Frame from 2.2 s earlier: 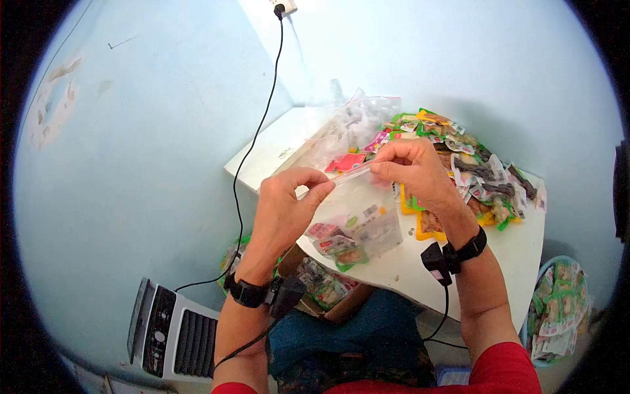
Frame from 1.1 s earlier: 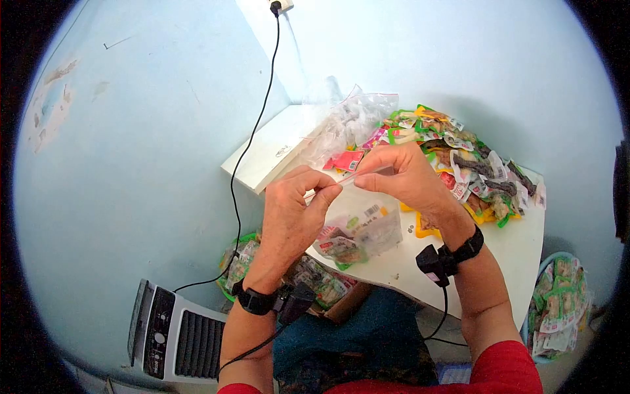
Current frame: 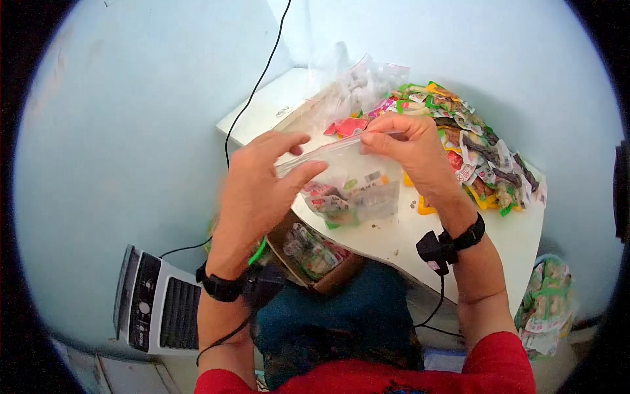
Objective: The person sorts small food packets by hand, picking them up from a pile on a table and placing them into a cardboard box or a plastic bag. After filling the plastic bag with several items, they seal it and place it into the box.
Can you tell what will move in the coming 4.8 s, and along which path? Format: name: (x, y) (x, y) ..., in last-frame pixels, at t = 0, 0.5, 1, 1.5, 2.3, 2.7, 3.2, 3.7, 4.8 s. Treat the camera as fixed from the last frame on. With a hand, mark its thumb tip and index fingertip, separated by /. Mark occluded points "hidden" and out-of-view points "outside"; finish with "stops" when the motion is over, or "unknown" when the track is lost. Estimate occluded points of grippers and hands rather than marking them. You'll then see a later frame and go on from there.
clear zip bag filled with snack packets: (349, 185) (352, 186) (341, 181) (344, 198) (310, 222) (264, 261) (304, 233) (342, 219) (365, 220)
left hand: (311, 161)/(303, 146) (321, 159)/(312, 159) (319, 153)/(310, 155) (338, 189)/(339, 188) (300, 227)/(302, 211) (255, 263)/(259, 254) (309, 245)/(307, 233) (351, 228)/(352, 219) (373, 216)/(376, 214)
right hand: (365, 137)/(361, 138) (374, 212)/(352, 174) (374, 201)/(358, 194) (376, 188)/(361, 145) (331, 192)/(335, 198) (338, 210)/(341, 182) unknown

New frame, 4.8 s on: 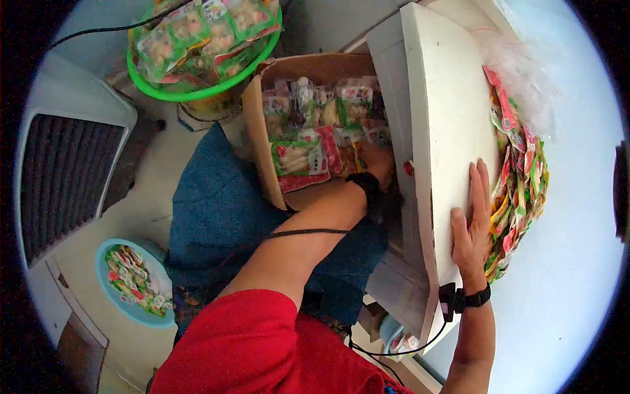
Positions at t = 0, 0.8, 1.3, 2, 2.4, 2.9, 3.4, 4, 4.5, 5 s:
clear zip bag with red seal line: hidden hidden hidden (543, 122) (573, 201) (488, 198) (496, 199) (494, 204) (491, 182) (503, 175)
left hand: (388, 150)/(391, 150) (339, 112)/(326, 85) (482, 123)/(486, 88) (479, 131)/(489, 103) (482, 128)/(491, 103) (515, 141)/(486, 135) (487, 174)/(475, 151) (515, 191)/(504, 150) (517, 115)/(513, 102) (501, 164)/(508, 124)
right hand: (455, 208)/(474, 167) (455, 212)/(480, 178) (466, 205)/(477, 174) (522, 139)/(534, 132) (579, 221)/(588, 216) (512, 206)/(516, 199) (517, 211)/(520, 201) (521, 205)/(507, 195) (513, 201)/(495, 201) (512, 199)/(497, 200)

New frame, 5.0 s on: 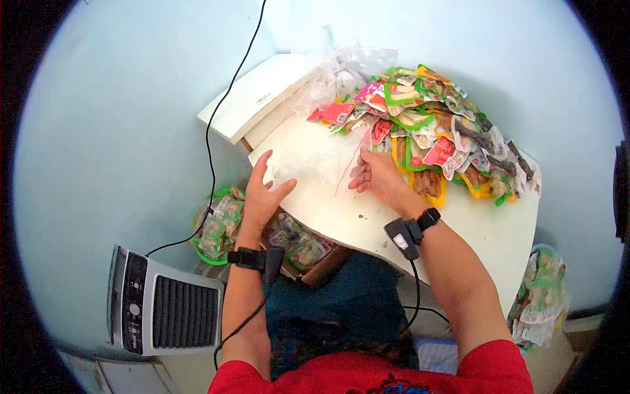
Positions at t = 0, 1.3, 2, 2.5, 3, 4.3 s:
left hand: (282, 173)/(273, 158) (295, 154)/(287, 152) (328, 173)/(321, 152) (321, 186)/(324, 156) (324, 189)/(329, 161) (327, 190)/(326, 161)
right hand: (363, 147)/(358, 162) (349, 168)/(347, 160) (345, 179)/(347, 149) (349, 170)/(346, 154) (349, 181)/(355, 166) (420, 201)/(421, 186)

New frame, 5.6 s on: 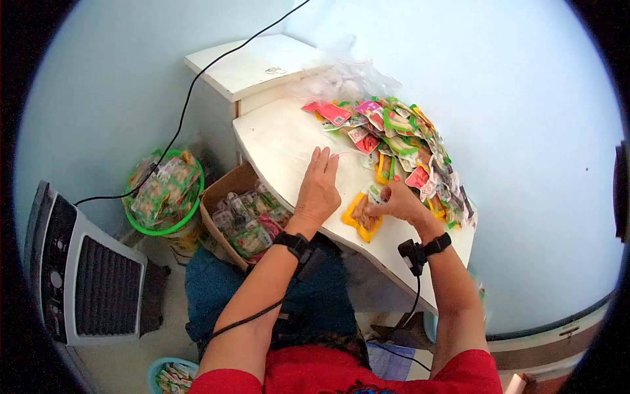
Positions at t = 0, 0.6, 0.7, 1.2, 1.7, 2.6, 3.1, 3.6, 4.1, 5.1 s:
yellow-edged snack packet: (366, 213) (365, 215) (366, 216) (384, 202) (367, 181) (304, 155) (295, 153) (292, 152) stops
left hand: (326, 182)/(334, 155) (328, 184)/(334, 157) (329, 183)/(334, 157) (329, 183)/(334, 156) (329, 186)/(340, 153) (338, 185)/(348, 153) (340, 185)/(350, 154) (333, 181)/(349, 154) (334, 183)/(346, 154) (324, 190)/(339, 156)
right hand: (368, 212)/(383, 197) (366, 215)/(382, 192) (366, 215)/(384, 196) (400, 191)/(394, 189) (382, 186)/(379, 171) (332, 156)/(325, 156) (324, 157)/(318, 156) (318, 157)/(313, 156) (320, 161)/(315, 159) (396, 159)/(396, 156)

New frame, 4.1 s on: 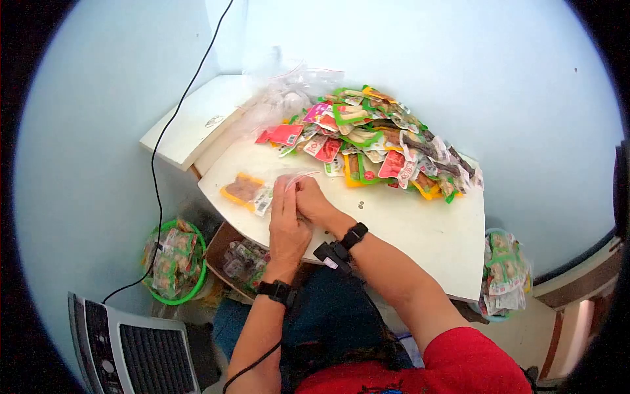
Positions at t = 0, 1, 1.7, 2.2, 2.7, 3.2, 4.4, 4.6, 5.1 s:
green-edged packet of pale strips: (362, 138) (356, 140) (349, 229) (363, 220) (333, 197) (279, 174) (266, 171) stops
right hand: (282, 190)/(278, 190) (361, 154)/(361, 150) (348, 219)/(353, 192) (377, 200)/(373, 197) (351, 199)/(345, 188) (300, 180)/(295, 173) (320, 191)/(318, 188) (341, 190)/(347, 184) (333, 183)/(337, 176)

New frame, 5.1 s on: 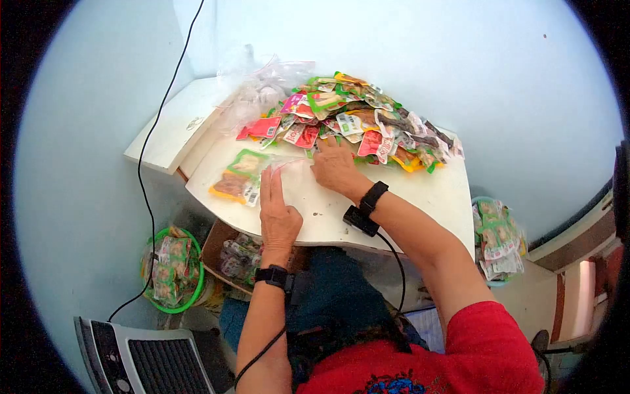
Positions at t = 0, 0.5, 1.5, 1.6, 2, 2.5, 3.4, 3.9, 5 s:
green-edged packet of pale chunks: (428, 159) (424, 156) (395, 179) (392, 183) (402, 194) (406, 215) (315, 190) (262, 165) (255, 163)
right hand: (316, 167)/(319, 160) (399, 165)/(405, 162) (396, 183)/(388, 177) (393, 188)/(389, 181) (409, 189)/(404, 185) (419, 212)/(412, 206) (317, 185)/(310, 181) (277, 170)/(269, 167) (267, 168)/(261, 169)

